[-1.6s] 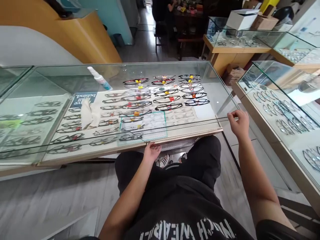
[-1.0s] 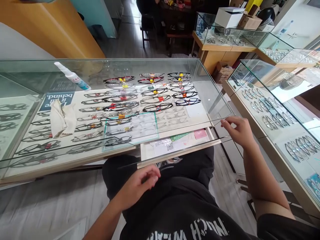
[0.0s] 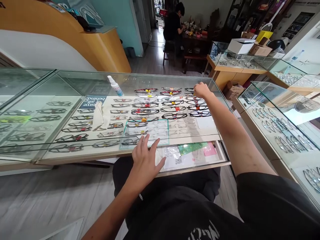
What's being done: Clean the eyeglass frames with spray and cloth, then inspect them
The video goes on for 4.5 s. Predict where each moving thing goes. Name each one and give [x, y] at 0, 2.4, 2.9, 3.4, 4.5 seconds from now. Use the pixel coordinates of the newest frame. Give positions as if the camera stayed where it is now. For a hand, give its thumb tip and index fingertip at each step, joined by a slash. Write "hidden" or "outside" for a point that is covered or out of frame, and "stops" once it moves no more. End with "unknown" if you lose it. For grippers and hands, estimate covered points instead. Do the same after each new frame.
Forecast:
black eyeglass frame with yellow tag: [191, 89] [191, 89] [191, 89] [191, 89] [195, 104]

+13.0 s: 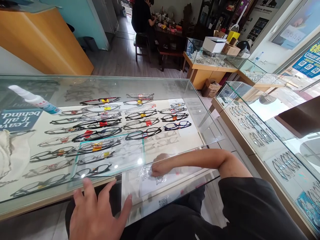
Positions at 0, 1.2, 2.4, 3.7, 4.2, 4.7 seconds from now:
clear pinkish eyeglass frame: [173, 111] [171, 113] [185, 123] [184, 123] hidden hidden
left hand: [126, 195]/[112, 182] [127, 196]/[119, 183] [129, 196]/[115, 178] [129, 196]/[117, 179] [129, 196]/[118, 180] [129, 198]/[120, 180]

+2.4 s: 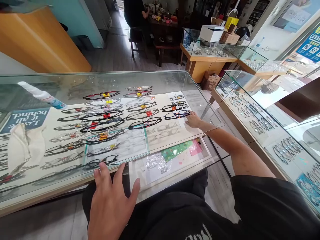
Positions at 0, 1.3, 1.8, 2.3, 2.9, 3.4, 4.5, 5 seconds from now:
black eyeglass frame with orange tag: [174, 107] [174, 107] [174, 107] [172, 107] [171, 167] [186, 127] [184, 117] [184, 117]
right hand: [185, 121]/[186, 117] [183, 122]/[184, 117] [167, 172]/[171, 173] [170, 114]/[172, 110] [182, 184]/[174, 168] [184, 137]/[186, 128] [183, 125]/[185, 120] [185, 123]/[187, 121]

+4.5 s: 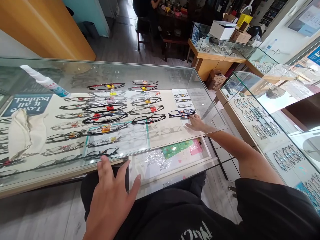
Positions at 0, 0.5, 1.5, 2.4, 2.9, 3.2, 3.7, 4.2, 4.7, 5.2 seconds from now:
dark blue eyeglass frame: [182, 113] [182, 113] [181, 112] [189, 139] [190, 123] [190, 122] [189, 124] stops
black oval eyeglass frame: [149, 119] [149, 119] [149, 119] [149, 119] [149, 119] [149, 119] [149, 119] [147, 121] [157, 183] [162, 135]
right hand: [185, 124]/[188, 119] [188, 122]/[190, 120] [184, 119]/[184, 117] [192, 148]/[190, 143] [194, 130]/[192, 124] [194, 130]/[192, 125] [191, 158]/[191, 154] [152, 132]/[152, 124] [173, 183]/[171, 178] [167, 144]/[165, 136]

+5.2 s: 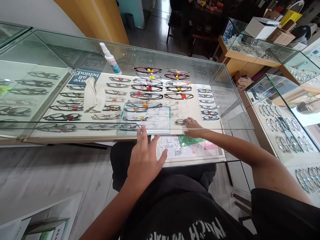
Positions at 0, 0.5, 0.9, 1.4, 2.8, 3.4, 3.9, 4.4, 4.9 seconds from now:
brown eyeglass frame with red tag: [179, 96] [179, 96] [177, 96] [176, 124] [182, 111] stops
black round eyeglass frame with yellow tag: [178, 89] [178, 89] [178, 89] [178, 89] [178, 89] [179, 89] [183, 122] [184, 123] [184, 103]
right hand: [184, 132]/[183, 124] [181, 148]/[182, 145] [180, 95]/[180, 93] [182, 122]/[181, 123] [184, 115]/[183, 110] [181, 92]/[181, 94] [181, 112]/[181, 112] [187, 123]/[185, 123] [186, 104]/[185, 104]

